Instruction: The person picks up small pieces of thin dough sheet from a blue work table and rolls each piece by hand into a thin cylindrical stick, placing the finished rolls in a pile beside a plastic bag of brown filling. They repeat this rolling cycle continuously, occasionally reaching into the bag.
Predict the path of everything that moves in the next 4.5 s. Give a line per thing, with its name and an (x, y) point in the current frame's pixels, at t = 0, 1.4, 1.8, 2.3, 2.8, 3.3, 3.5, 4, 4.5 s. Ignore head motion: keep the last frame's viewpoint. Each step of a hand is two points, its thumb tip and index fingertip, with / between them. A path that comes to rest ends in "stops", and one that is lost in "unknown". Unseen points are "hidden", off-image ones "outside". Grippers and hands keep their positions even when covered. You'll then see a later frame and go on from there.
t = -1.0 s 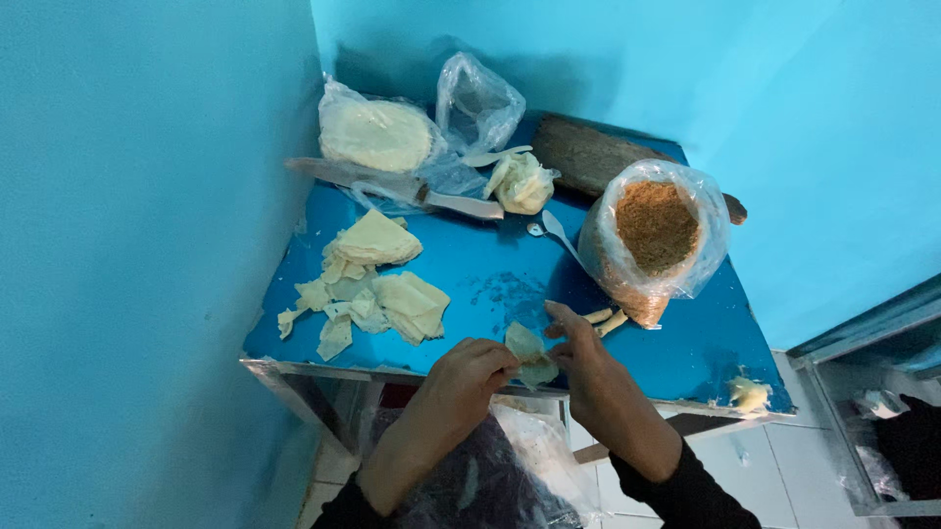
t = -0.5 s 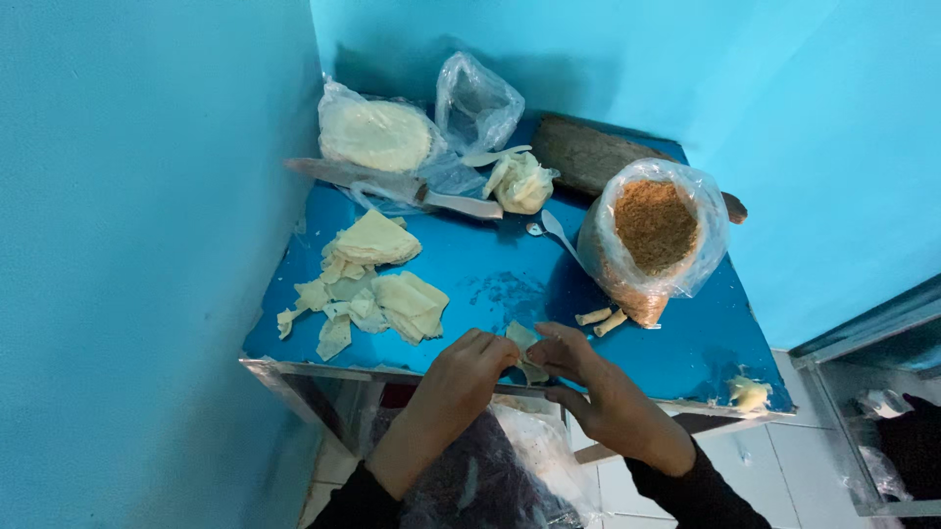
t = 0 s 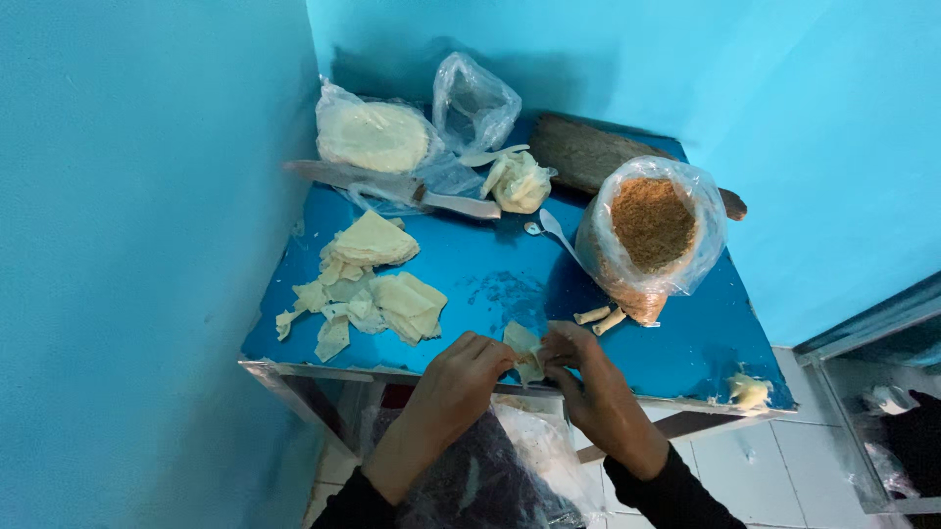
thin dough piece (first, rollable sheet): (525, 353) (524, 345) (519, 339) (521, 349) (521, 344) (523, 353) (518, 353) (516, 333) (587, 318)
left hand: (507, 370)/(504, 363) (506, 377)/(516, 363) (516, 371)/(515, 363) (509, 352)/(509, 340) (500, 348)/(506, 342) (499, 362)/(501, 348) (497, 389)/(497, 362) (450, 311)/(437, 288) (406, 265)/(402, 269)
right hand: (550, 373)/(553, 326) (565, 364)/(571, 323) (541, 357)/(531, 324) (544, 356)/(531, 309) (537, 349)/(521, 291) (534, 357)/(520, 306) (541, 362)/(525, 319) (550, 354)/(526, 288) (618, 337)/(602, 295)

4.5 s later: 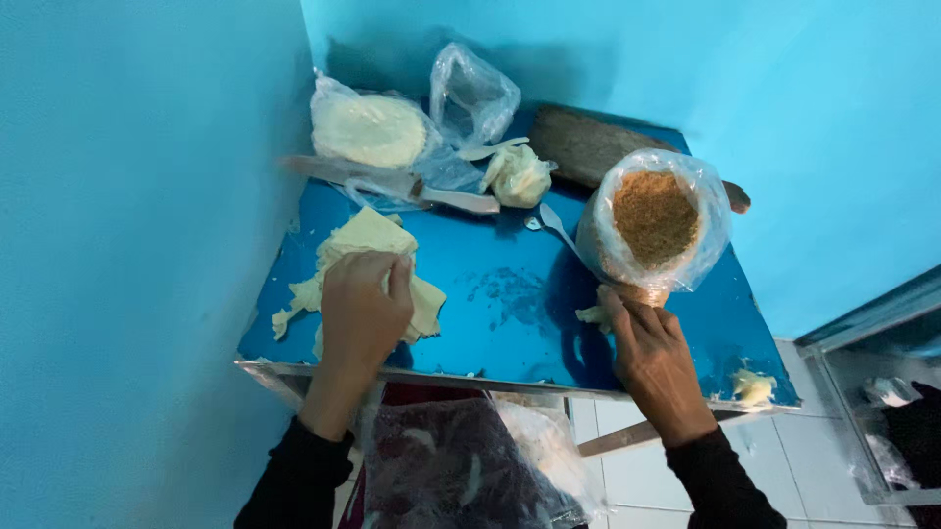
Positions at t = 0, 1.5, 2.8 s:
thin pale dough sheet piece: (412, 295) (527, 362) (520, 366)
left hand: (406, 261)/(402, 265) (543, 317)/(556, 292) (485, 397)/(499, 375)
right hand: (623, 333)/(607, 290) (565, 363)/(586, 316) (552, 359)/(502, 331)

